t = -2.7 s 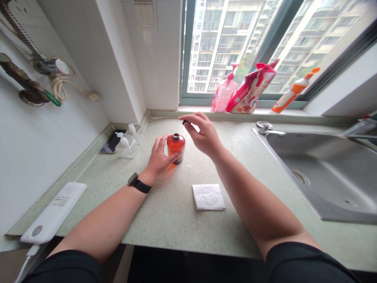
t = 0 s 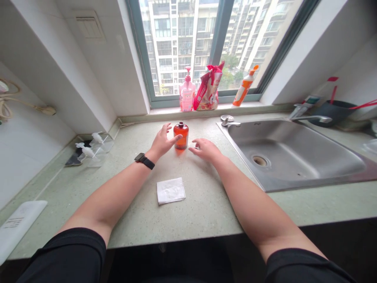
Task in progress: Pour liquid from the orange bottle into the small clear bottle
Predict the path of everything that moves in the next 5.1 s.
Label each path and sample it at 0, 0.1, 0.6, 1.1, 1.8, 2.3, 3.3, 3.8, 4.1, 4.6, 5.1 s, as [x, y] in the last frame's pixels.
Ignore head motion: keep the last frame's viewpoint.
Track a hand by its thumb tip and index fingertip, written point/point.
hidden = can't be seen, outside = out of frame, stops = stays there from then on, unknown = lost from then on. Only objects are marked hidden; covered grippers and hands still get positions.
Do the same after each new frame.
small clear square bottle: [94, 160] [94, 160] [94, 160] [118, 157] [151, 154] stops
white pump head with tube: [86, 151] [86, 151] [86, 151] [114, 149] [150, 148] [150, 146] stops
left hand: [180, 136]/[172, 124] [171, 131]/[165, 122] [85, 137]/[69, 139] unknown
right hand: [191, 148]/[192, 144] [194, 142]/[194, 142] [171, 160]/[172, 164] [173, 159]/[173, 164] [171, 157]/[171, 159] [150, 150]/[153, 144] [155, 144]/[158, 144] [151, 148]/[155, 139] [153, 148]/[154, 145] [154, 146]/[156, 141] [149, 149]/[152, 142]

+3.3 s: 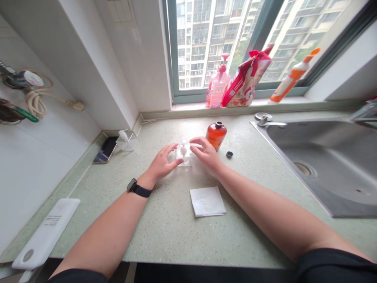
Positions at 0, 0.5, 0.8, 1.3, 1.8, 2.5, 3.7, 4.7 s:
white pump head with tube: [184, 146] [185, 146] [185, 147] [185, 147] [185, 146] [184, 146] [184, 144] [196, 137]
right hand: [189, 147]/[189, 145] [183, 150]/[185, 140] [186, 151]/[184, 147] [187, 149]/[187, 142] [180, 151]/[182, 143] [181, 150]/[181, 143] [179, 148]/[178, 146] [190, 142]/[189, 139]

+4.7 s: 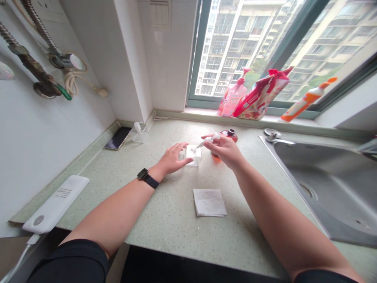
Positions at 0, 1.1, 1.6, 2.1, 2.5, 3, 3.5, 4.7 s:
white pump head with tube: [209, 140] [259, 153] [261, 168] [259, 168] [258, 168] [257, 168] [257, 167] hidden
right hand: [204, 143]/[201, 141] [252, 157]/[253, 153] [254, 169]/[253, 167] [254, 170]/[253, 168] [251, 171]/[249, 165] [252, 169]/[250, 169] [251, 169]/[249, 167] [218, 145]/[238, 130]

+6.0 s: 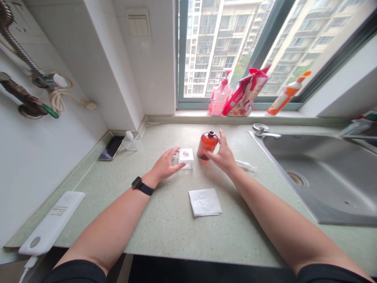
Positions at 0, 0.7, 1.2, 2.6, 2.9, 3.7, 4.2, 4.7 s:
right hand: [204, 151]/[219, 130] [202, 153]/[209, 139] [204, 153]/[207, 137] [208, 153]/[203, 139] stops

